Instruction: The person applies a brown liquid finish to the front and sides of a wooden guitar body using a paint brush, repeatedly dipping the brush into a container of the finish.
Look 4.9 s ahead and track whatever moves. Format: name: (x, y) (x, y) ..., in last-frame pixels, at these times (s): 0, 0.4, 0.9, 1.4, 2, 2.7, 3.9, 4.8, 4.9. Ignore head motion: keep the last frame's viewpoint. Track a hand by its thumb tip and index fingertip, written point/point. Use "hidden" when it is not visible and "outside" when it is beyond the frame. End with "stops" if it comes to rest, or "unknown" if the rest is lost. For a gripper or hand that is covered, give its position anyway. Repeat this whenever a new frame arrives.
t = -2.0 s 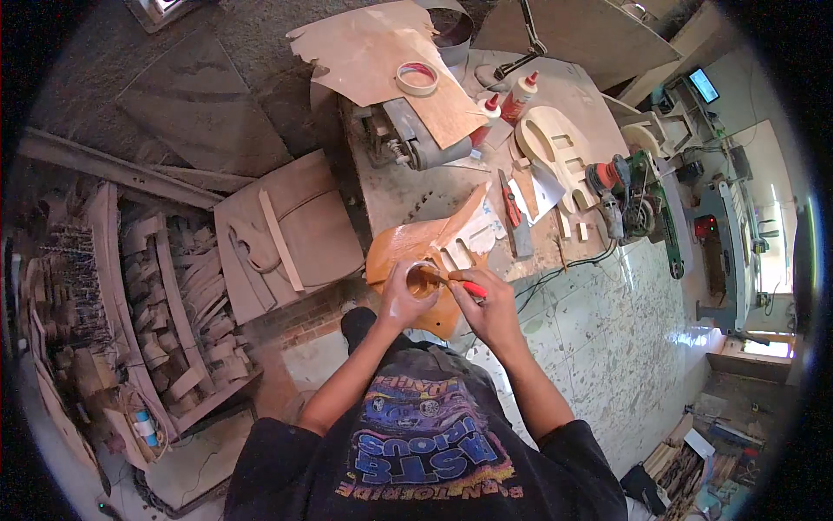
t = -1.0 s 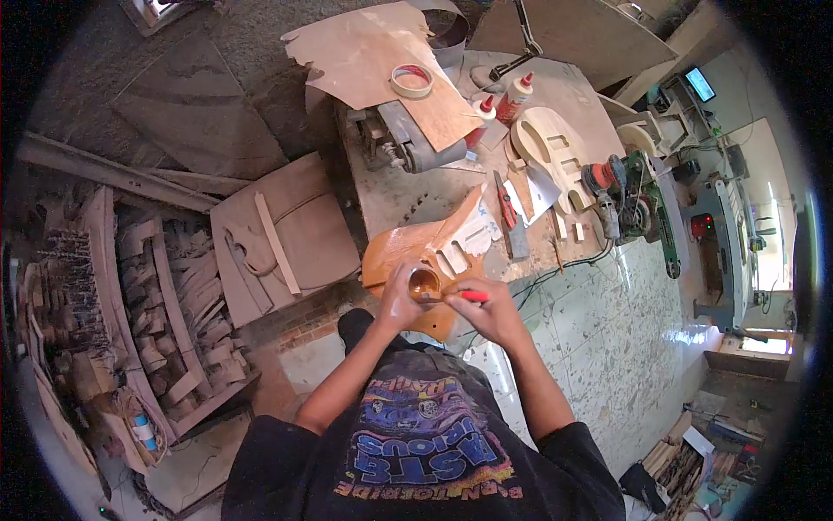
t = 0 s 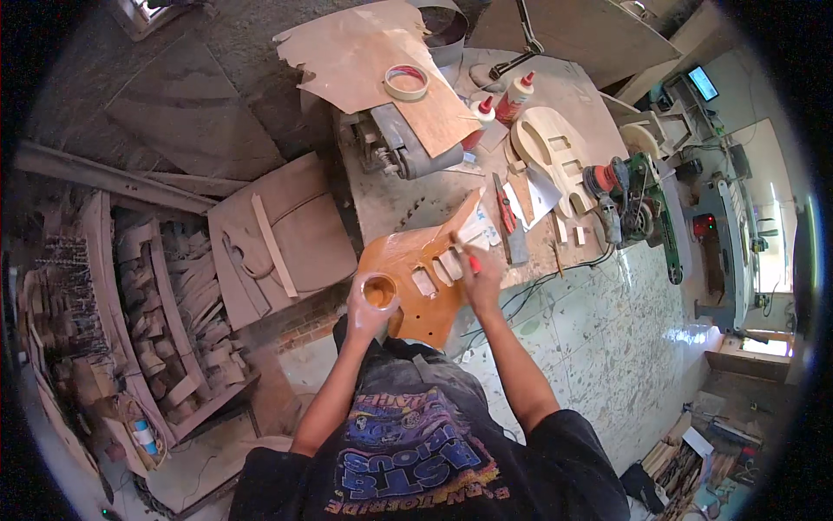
paint brush with red-tipped handle: (465, 251) (483, 238) (485, 235) (492, 202) (458, 247) (409, 247) (470, 265) (475, 279) (464, 265)
clear cup of brown finish: (379, 292) (368, 297) (362, 300) (355, 308) (363, 301) (356, 308) (357, 303) stops
left hand: (398, 299)/(378, 277) (390, 302)/(366, 280) (384, 305)/(358, 283) (379, 313)/(354, 291) (384, 305)/(361, 285) (379, 311)/(351, 290) (381, 307)/(355, 286) stops
right hand: (460, 259)/(464, 252) (482, 244)/(483, 240) (490, 233)/(491, 232) (492, 210)/(495, 205) (457, 252)/(459, 244) (406, 255)/(410, 246) (472, 269)/(475, 266) (476, 279)/(477, 275) (469, 271)/(470, 268)

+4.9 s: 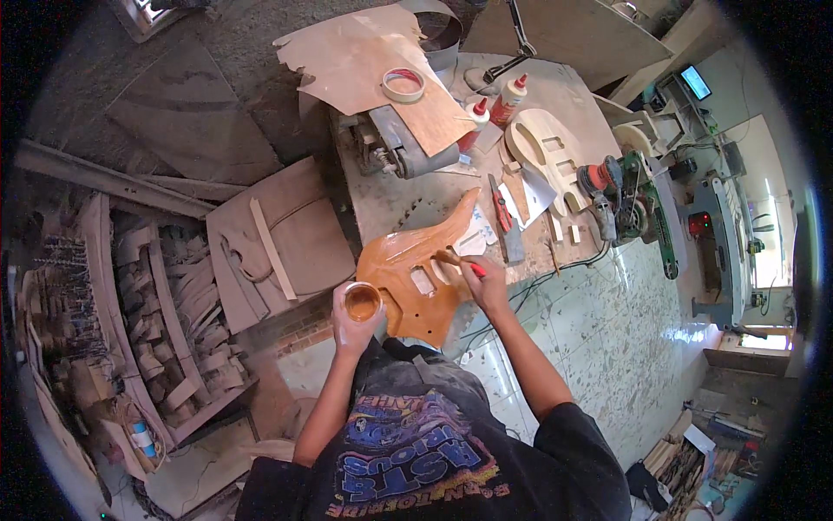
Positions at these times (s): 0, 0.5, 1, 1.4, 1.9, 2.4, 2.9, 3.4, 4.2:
paint brush with red-tipped handle: (461, 263) (472, 247) (475, 272) (487, 245) (492, 241) (483, 230) (486, 226) (497, 189) (426, 263)
clear cup of brown finish: (362, 302) (363, 306) (362, 308) (359, 306) (349, 306) (350, 306) (348, 307) (337, 321) (324, 313)
left hand: (384, 306)/(357, 285) (385, 309)/(359, 288) (384, 310)/(358, 290) (381, 311)/(354, 289) (374, 310)/(346, 289) (374, 309)/(349, 289) (372, 311)/(346, 291) (360, 321)/(332, 303) (349, 313)/(321, 296)
right hand: (466, 269)/(467, 266) (485, 246)/(485, 246) (478, 268)/(480, 265) (491, 243)/(493, 242) (493, 244)/(494, 241) (490, 231)/(492, 229) (490, 222)/(492, 220) (495, 192)/(499, 191) (420, 265)/(423, 261)

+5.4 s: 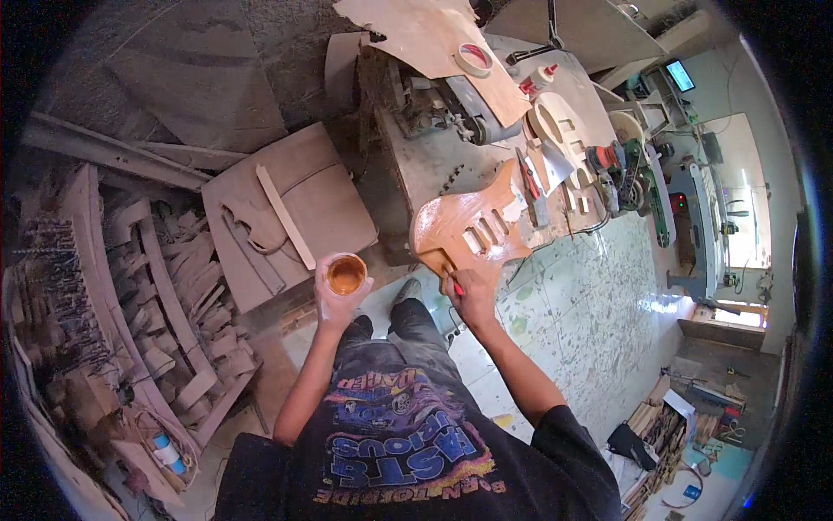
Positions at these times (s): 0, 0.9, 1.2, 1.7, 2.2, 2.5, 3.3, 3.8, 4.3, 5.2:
paint brush with red-tipped handle: (452, 276) (457, 277) (445, 279) (455, 294) (471, 303) (489, 312) (513, 319) (521, 300) (502, 307) (531, 263)
clear cup of brown finish: (345, 275) (344, 276) (343, 273) (362, 274) (360, 272) (359, 267) (402, 262) (425, 309) (430, 329) (429, 335)
left hand: (370, 279)/(346, 256) (367, 282)/(343, 258) (366, 281)/(344, 256) (383, 283)/(362, 259) (382, 282)/(362, 255) (381, 278)/(362, 249) (422, 272)/(407, 243) (446, 309)/(426, 291) (449, 328)/(425, 313) (447, 332)/(425, 319)
right hand: (451, 280)/(453, 273) (450, 280)/(454, 276) (443, 286)/(447, 281) (454, 300)/(459, 296) (467, 304)/(471, 299) (486, 311)/(486, 309) (513, 316)/(514, 313) (522, 303)/(520, 300) (508, 312)/(507, 308) (529, 261)/(528, 260)

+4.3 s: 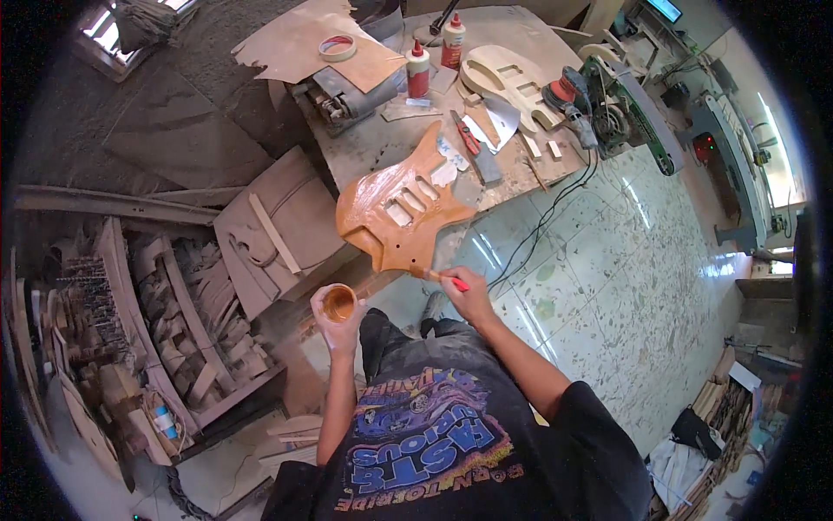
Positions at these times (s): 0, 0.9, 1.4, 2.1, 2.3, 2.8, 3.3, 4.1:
paint brush with red-tipped handle: (441, 277) (476, 223) (466, 199) (440, 241) (434, 229) (421, 231) (421, 260) (386, 293)
clear cup of brown finish: (340, 303) (340, 310) (344, 307) (349, 293) (344, 281) (309, 261) (298, 246) (309, 244)
left hand: (363, 302)/(332, 288) (362, 307)/(332, 294) (367, 304)/(335, 294) (375, 289)/(343, 276) (368, 281)/(338, 265) (327, 265)/(308, 249) (314, 250)/(296, 233) (325, 252)/(309, 230)
right hand: (448, 282)/(449, 278) (470, 222)/(472, 222) (467, 200)/(468, 198) (454, 233)/(450, 236) (455, 216)/(448, 221) (433, 225)/(432, 228) (422, 259)/(426, 257) (392, 297)/(391, 287)

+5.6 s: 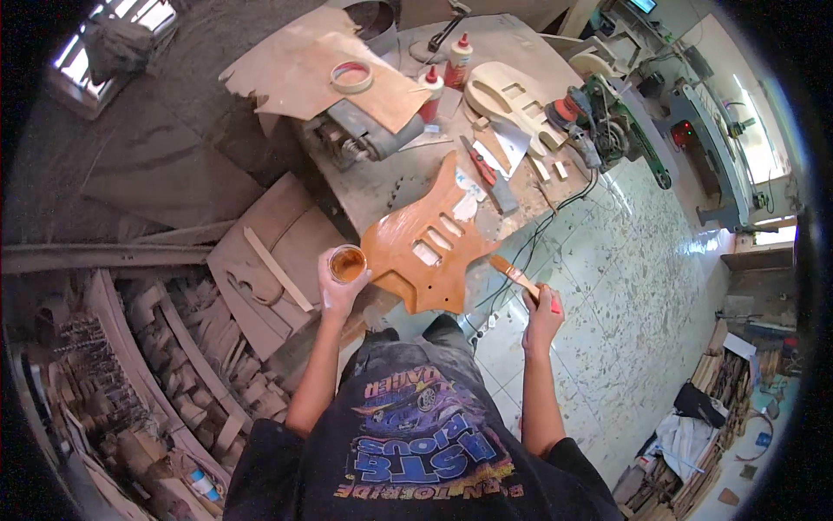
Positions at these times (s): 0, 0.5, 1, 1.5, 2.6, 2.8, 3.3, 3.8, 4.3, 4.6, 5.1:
paint brush with red-tipped handle: (523, 281) (511, 253) (397, 209) (365, 172) stops
clear cup of brown finish: (346, 264) (435, 253) (382, 214) (362, 180) stops
brown-stained wooden guitar body: (427, 244) (427, 244) (427, 244) (427, 244) (427, 244) (427, 244) (423, 246) (423, 247) (442, 230) (469, 203) (469, 208)
left hand: (371, 271)/(343, 249) (438, 265)/(421, 240) (399, 228)/(381, 209) (381, 197)/(359, 182) (364, 301)/(363, 306) (363, 298)/(369, 307) (361, 303)/(372, 305) (354, 299)/(372, 304) (359, 288)/(383, 284) (388, 278)/(389, 283) (393, 253)/(385, 261)
right hand: (546, 288)/(537, 286) (483, 257)/(482, 253) (461, 234)/(464, 223) (528, 286)/(517, 288) (484, 187)/(481, 198) (470, 187)/(470, 198) (466, 201)/(461, 195) (463, 213)/(463, 210) (500, 197)/(491, 188) (524, 188)/(524, 178) (490, 187)/(500, 165)

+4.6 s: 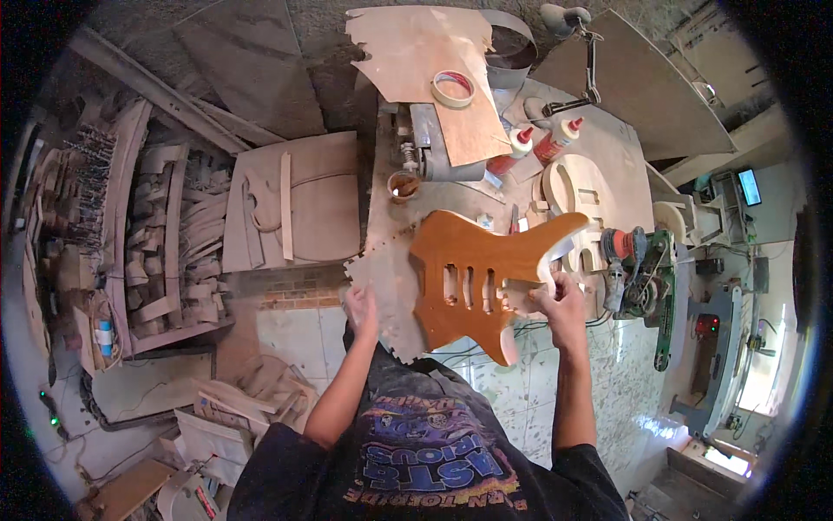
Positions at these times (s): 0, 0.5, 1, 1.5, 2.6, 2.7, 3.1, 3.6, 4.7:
paint brush with red-tipped handle: (409, 186) (409, 186) (409, 186) (409, 186) (409, 186) (409, 186) (409, 186) (413, 182) (495, 189)
clear cup of brown finish: (404, 186) (404, 186) (404, 186) (404, 186) (404, 186) (404, 186) (404, 186) (404, 186) (462, 185)
brown-stained wooden guitar body: (471, 276) (462, 288) (441, 292) (440, 292) (465, 222) (449, 206) (451, 209) (458, 208) (508, 238)
dusty foam puzzle mat: (401, 289) (416, 280) (413, 282) (412, 280) (428, 260) (419, 257) stops
left hand: (368, 283)/(367, 287) (387, 264)/(378, 265) (388, 267)/(382, 269) (393, 270)/(380, 268) (395, 246)/(386, 239) (396, 236)/(382, 222) (406, 209)/(383, 177) (415, 213)/(400, 173) (462, 231)/(459, 152)
right hand: (534, 292)/(541, 282) (503, 272)/(527, 259) (460, 277)/(492, 244) (465, 281)/(486, 270) (484, 260)/(506, 267) (478, 252)/(505, 257) (481, 255)/(499, 267) (484, 259)/(503, 272) (470, 252)/(511, 244)

